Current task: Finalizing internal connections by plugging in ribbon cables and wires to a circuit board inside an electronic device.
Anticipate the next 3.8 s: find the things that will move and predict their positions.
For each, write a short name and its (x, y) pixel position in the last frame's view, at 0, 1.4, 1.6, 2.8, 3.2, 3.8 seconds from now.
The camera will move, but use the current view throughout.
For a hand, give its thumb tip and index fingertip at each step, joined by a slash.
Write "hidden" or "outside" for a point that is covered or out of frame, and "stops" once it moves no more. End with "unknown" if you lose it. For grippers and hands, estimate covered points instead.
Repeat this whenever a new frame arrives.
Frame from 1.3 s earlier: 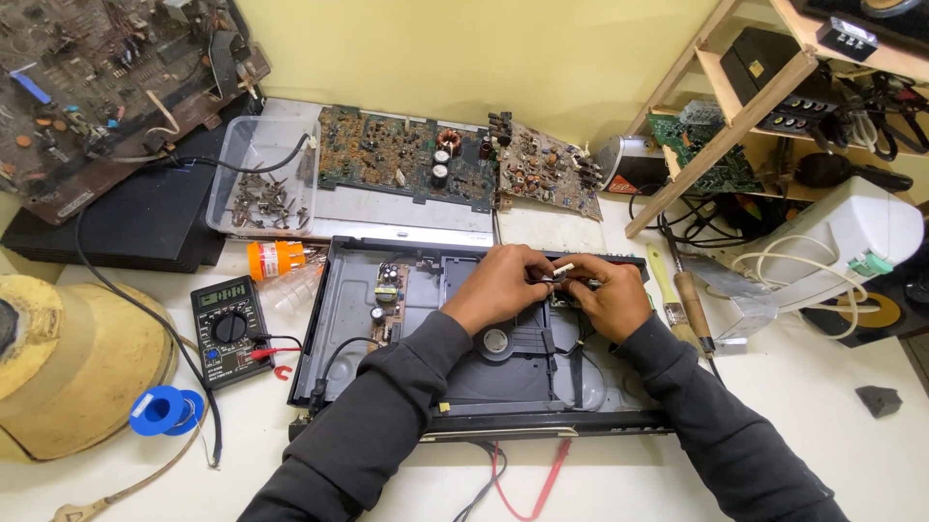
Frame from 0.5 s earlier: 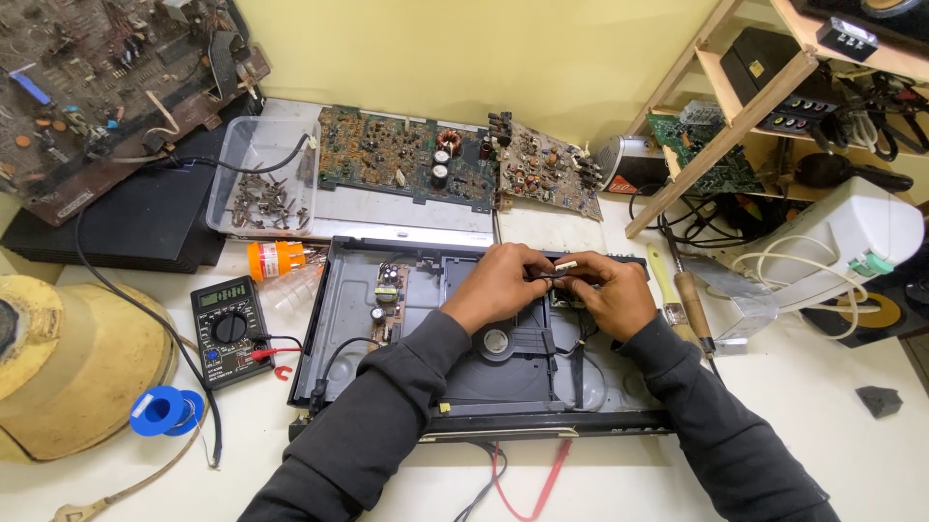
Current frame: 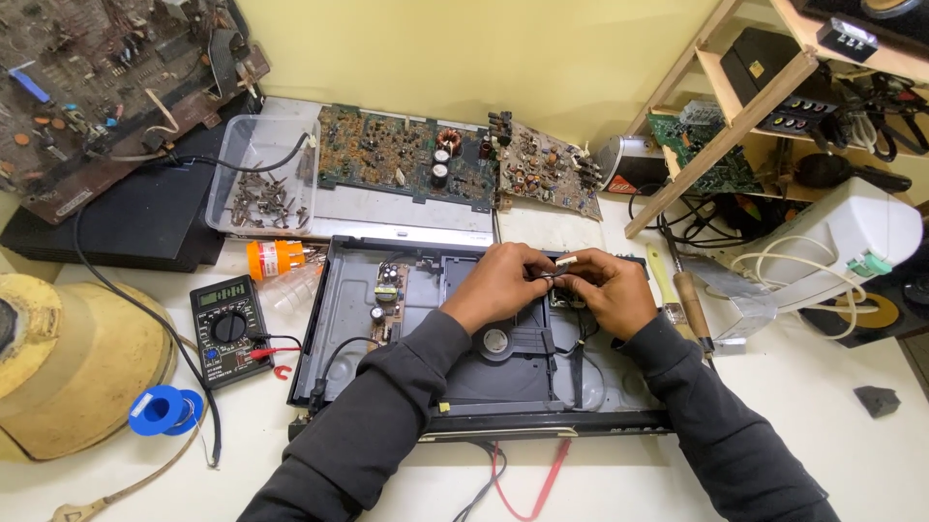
right hand: (563, 278)/(557, 258) (563, 285)/(555, 261) (569, 281)/(556, 259) (566, 282)/(554, 263) (566, 279)/(561, 264) (568, 293)/(560, 288)

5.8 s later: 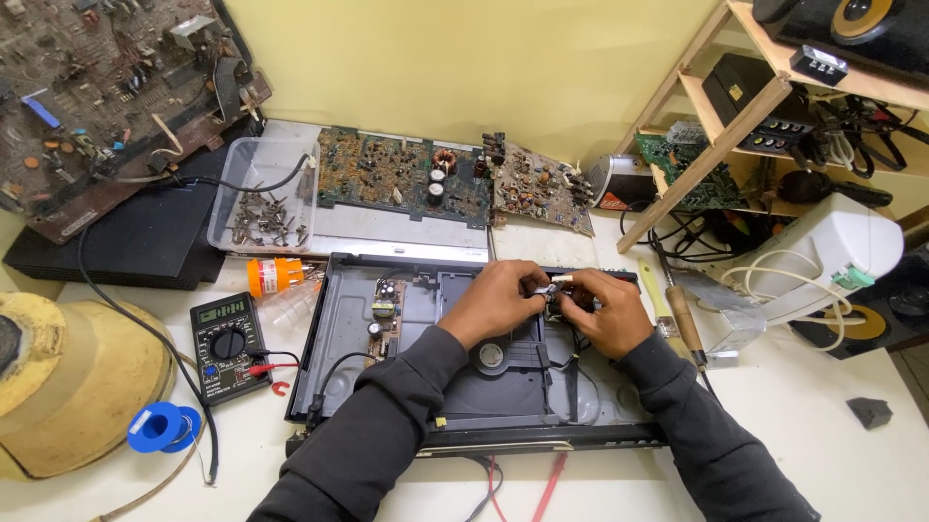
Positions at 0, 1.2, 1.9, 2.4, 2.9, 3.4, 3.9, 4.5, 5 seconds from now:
right hand: (562, 293)/(560, 284) (560, 296)/(552, 289) (559, 294)/(552, 293) (559, 298)/(558, 296) stops

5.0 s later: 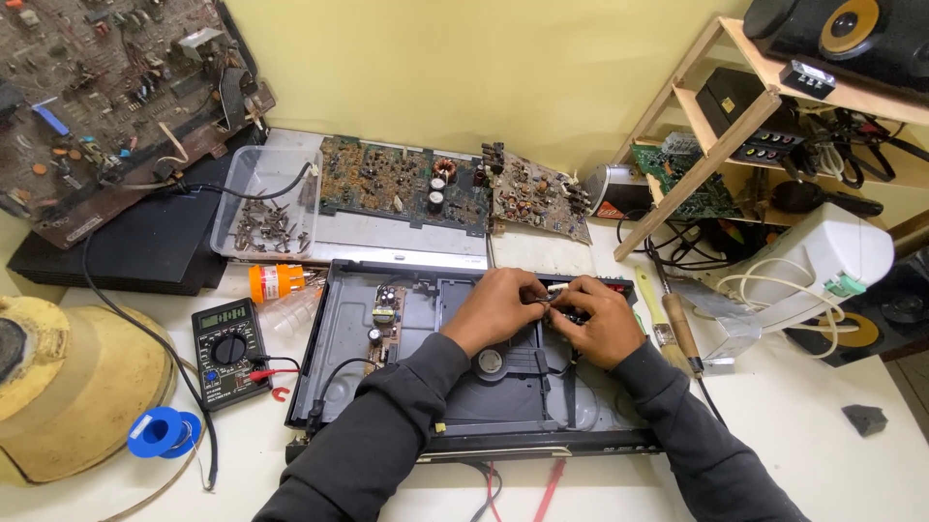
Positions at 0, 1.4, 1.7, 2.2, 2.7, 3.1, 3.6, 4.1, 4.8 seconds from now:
right hand: (553, 309)/(557, 309) (571, 304)/(558, 308) (560, 306)/(557, 300) (556, 299)/(555, 293) (557, 298)/(555, 289) (556, 300)/(555, 294) (557, 302)/(557, 294) (555, 302)/(559, 300) (559, 309)/(556, 311)

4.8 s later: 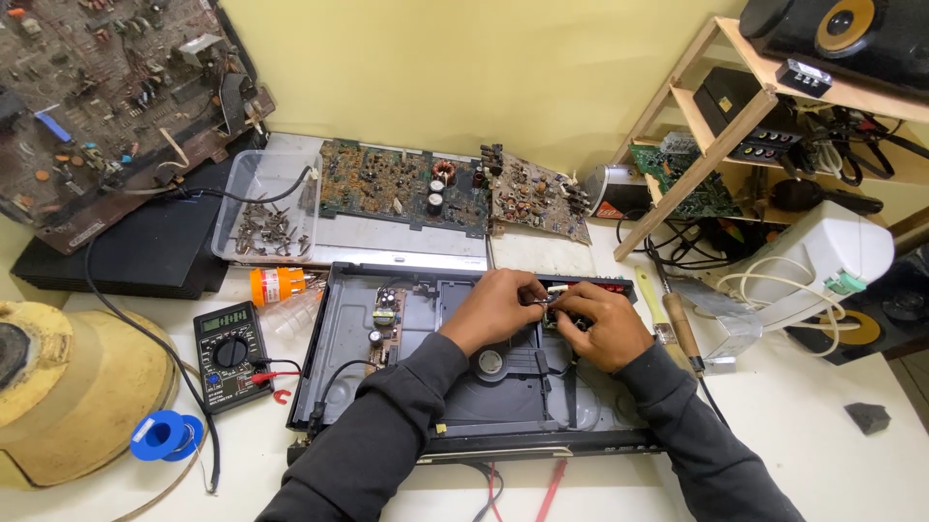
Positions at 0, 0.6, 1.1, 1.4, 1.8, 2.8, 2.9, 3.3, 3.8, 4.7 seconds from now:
right hand: (558, 310)/(555, 311) (556, 313)/(554, 315) (555, 315)/(557, 315) (558, 311)/(557, 312) (555, 316)/(561, 317) (556, 313)/(562, 316) (555, 314)/(564, 318) (556, 315)/(561, 313) (555, 312)/(559, 309) (560, 297)/(555, 291)

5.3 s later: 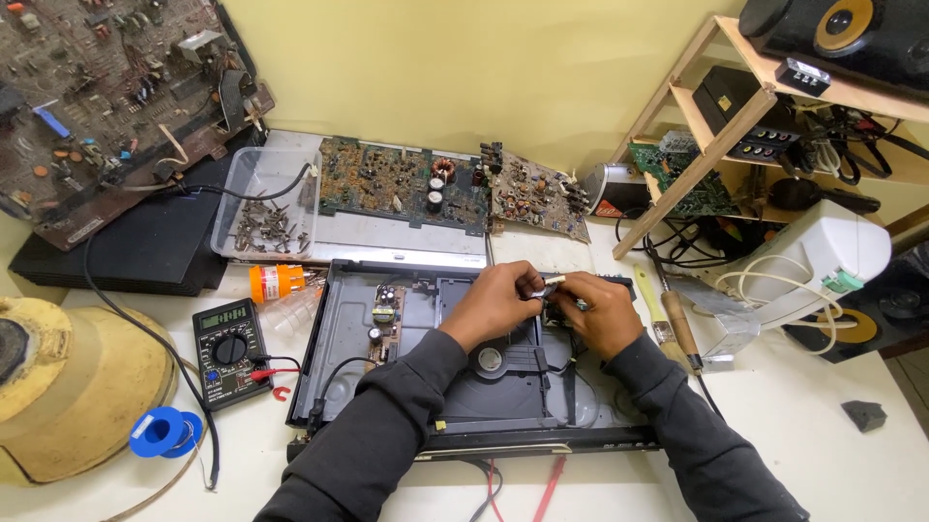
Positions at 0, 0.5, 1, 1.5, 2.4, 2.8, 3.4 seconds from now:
right hand: (558, 290)/(553, 287) (563, 296)/(554, 289) (555, 297)/(549, 292) (559, 295)/(552, 293) (560, 297)/(553, 304) stops

